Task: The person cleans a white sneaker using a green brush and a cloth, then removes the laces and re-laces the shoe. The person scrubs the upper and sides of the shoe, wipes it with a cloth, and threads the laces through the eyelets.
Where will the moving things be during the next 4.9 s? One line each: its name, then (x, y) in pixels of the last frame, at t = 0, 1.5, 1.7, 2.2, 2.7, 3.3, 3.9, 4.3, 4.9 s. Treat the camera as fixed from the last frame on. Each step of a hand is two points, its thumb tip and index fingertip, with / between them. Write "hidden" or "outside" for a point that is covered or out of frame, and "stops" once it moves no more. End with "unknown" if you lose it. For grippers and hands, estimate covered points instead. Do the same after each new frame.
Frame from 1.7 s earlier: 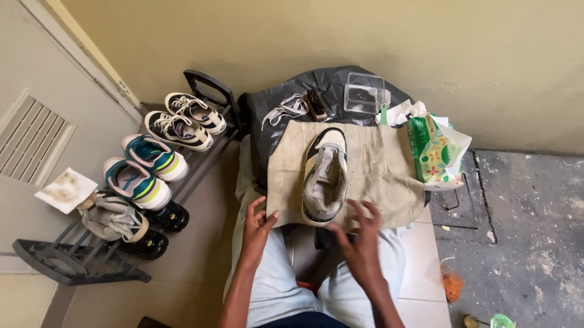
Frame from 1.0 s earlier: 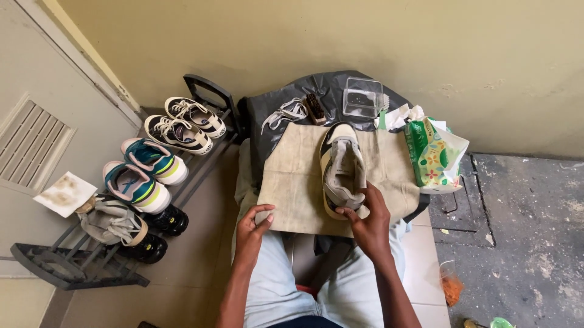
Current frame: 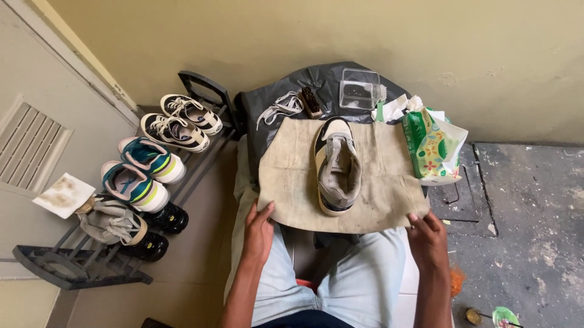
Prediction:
beige cloth: (306, 178) (304, 161) stops
left hand: (275, 202)/(271, 189) (323, 207)/(320, 219) (313, 206)/(312, 218) (324, 214)/(323, 222) (321, 217)/(321, 220) (309, 207)/(307, 203) (324, 215)/(329, 201) (321, 217)/(325, 201) (318, 219)/(325, 204)
right hand: (408, 214)/(410, 202) (361, 209)/(357, 215) (370, 214)/(368, 220) (358, 218)/(355, 225) (358, 220)/(357, 220) (374, 214)/(375, 213) (340, 219)/(339, 206) (341, 222)/(343, 206) (354, 227)/(349, 209)

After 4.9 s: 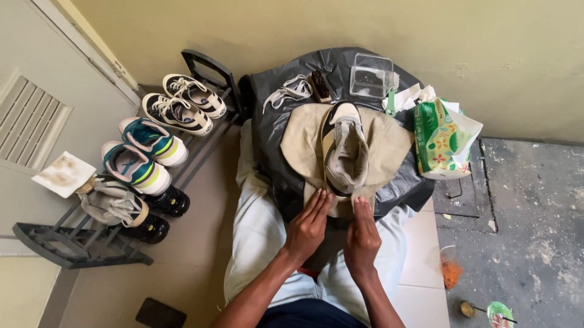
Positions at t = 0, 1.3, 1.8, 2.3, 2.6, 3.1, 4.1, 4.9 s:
beige cloth: (308, 151) (308, 156) (308, 164) (307, 163) (308, 160) (307, 159) (307, 154) (310, 154)
left hand: (323, 210)/(331, 196) (307, 207)/(310, 188) (268, 212)/(266, 204) (291, 115)/(290, 109) (300, 115)/(296, 110) (288, 97)/(285, 86) (292, 178)/(288, 181) (301, 143)/(297, 130)
right hand: (359, 220)/(356, 202) (371, 223)/(373, 210) (403, 238)/(401, 232) (405, 137)/(401, 123) (391, 125)/(401, 122) (414, 119)/(416, 107) (355, 197)/(363, 183) (405, 192)/(408, 195)

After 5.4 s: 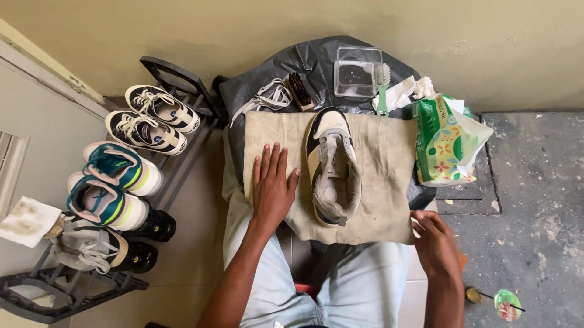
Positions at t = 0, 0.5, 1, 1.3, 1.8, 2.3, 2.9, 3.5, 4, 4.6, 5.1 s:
beige cloth: (379, 179) (379, 177) (381, 179) (382, 175) (383, 176) (382, 176) (381, 174) (290, 196) stops
white shoelace: (267, 97) (267, 97) (267, 97) (267, 97) (267, 97) (267, 97) (267, 97) (266, 100) (314, 88) (294, 116) (305, 91)
left hand: (298, 170)/(286, 149) (296, 170)/(285, 148) (295, 170)/(285, 149) (296, 169)/(286, 149) (305, 167)/(299, 151) (302, 169)/(300, 152) (300, 168)/(298, 149) (236, 120)/(233, 118) (325, 91)/(324, 85) (254, 87)/(250, 75) (219, 99)/(231, 85)
right hand: (418, 214)/(420, 218) (420, 218)/(419, 223) (439, 228)/(457, 214) (439, 216)/(448, 209) (420, 186)/(430, 189) (411, 123)/(416, 116) (419, 110)/(418, 104) (394, 152)/(391, 148) (276, 121)/(278, 113) (309, 124)/(310, 123) (379, 129)/(378, 118)

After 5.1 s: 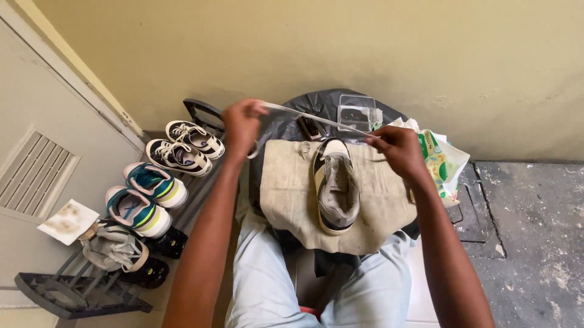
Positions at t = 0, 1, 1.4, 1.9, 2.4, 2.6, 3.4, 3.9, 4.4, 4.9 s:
white shoelace: (315, 118) (348, 154) (339, 150) (361, 154) (348, 147) (349, 148) (393, 115) (340, 157) (332, 153) (333, 150)
left hand: (253, 116)/(264, 106) (346, 155)/(348, 132) (303, 134)/(306, 119) (319, 141)/(325, 133) (340, 150)/(346, 125) (342, 160)/(348, 138) (293, 167)/(302, 166) (312, 193)/(311, 186) (336, 138)/(334, 127) (322, 127)/(322, 126)
right hand: (368, 142)/(367, 135) (348, 153)/(348, 145) (382, 166)/(383, 162) (384, 162)/(385, 157) (347, 148)/(351, 134) (354, 142)/(354, 134) (509, 57)/(522, 55) (366, 112)/(366, 108) (338, 133)/(336, 122) (349, 129)/(352, 120)

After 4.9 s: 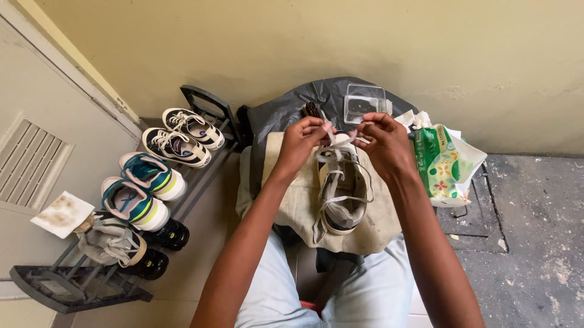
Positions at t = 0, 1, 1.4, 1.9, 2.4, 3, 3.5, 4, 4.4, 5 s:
white shoelace: (339, 149) (345, 196) (344, 198) (361, 196) (351, 197) (313, 133) (310, 126) (303, 121) (303, 123) (306, 125)
left hand: (329, 124)/(329, 122) (317, 193)/(319, 190) (313, 204)/(314, 201) (310, 219)/(309, 220) (301, 174)/(304, 170) (310, 142)/(309, 139) (323, 151)/(325, 139) (338, 158)/(328, 150) (324, 156)/(328, 152) (327, 159)/(331, 150)
right hand: (359, 127)/(362, 117) (377, 205)/(368, 190) (368, 208)/(366, 201) (401, 190)/(404, 185) (431, 172)/(435, 169) (390, 157)/(396, 150) (361, 150)/(360, 142) (339, 149)/(336, 144) (341, 158)/(335, 157) (344, 177)/(345, 170)

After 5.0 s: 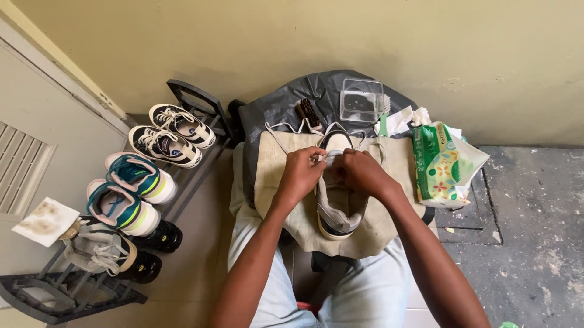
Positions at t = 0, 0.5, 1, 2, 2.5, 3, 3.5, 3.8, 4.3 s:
white and black sneaker with grey lining: (340, 187) (337, 187) (337, 190) (337, 191) (333, 188) (331, 184) (336, 184) (339, 185) (329, 194)
white shoelace: (299, 128) (299, 129) (299, 131) (295, 130) (294, 131) (294, 130) (322, 154) (282, 152) (319, 173)
left hand: (322, 164)/(326, 154) (323, 164)/(327, 162) (321, 165)/(324, 158) (321, 166)/(325, 157) (321, 157)/(323, 152) (310, 148)/(309, 149) (312, 148)/(311, 151) (214, 146)/(213, 146) (320, 156)/(321, 155)
right hand: (340, 181)/(341, 174) (343, 190)/(333, 177) (335, 161)/(329, 161) (332, 163)/(332, 160) (331, 163)/(336, 156) (338, 176)/(339, 162) (355, 176)/(356, 159) (362, 178)/(365, 158) (314, 177)/(318, 178)

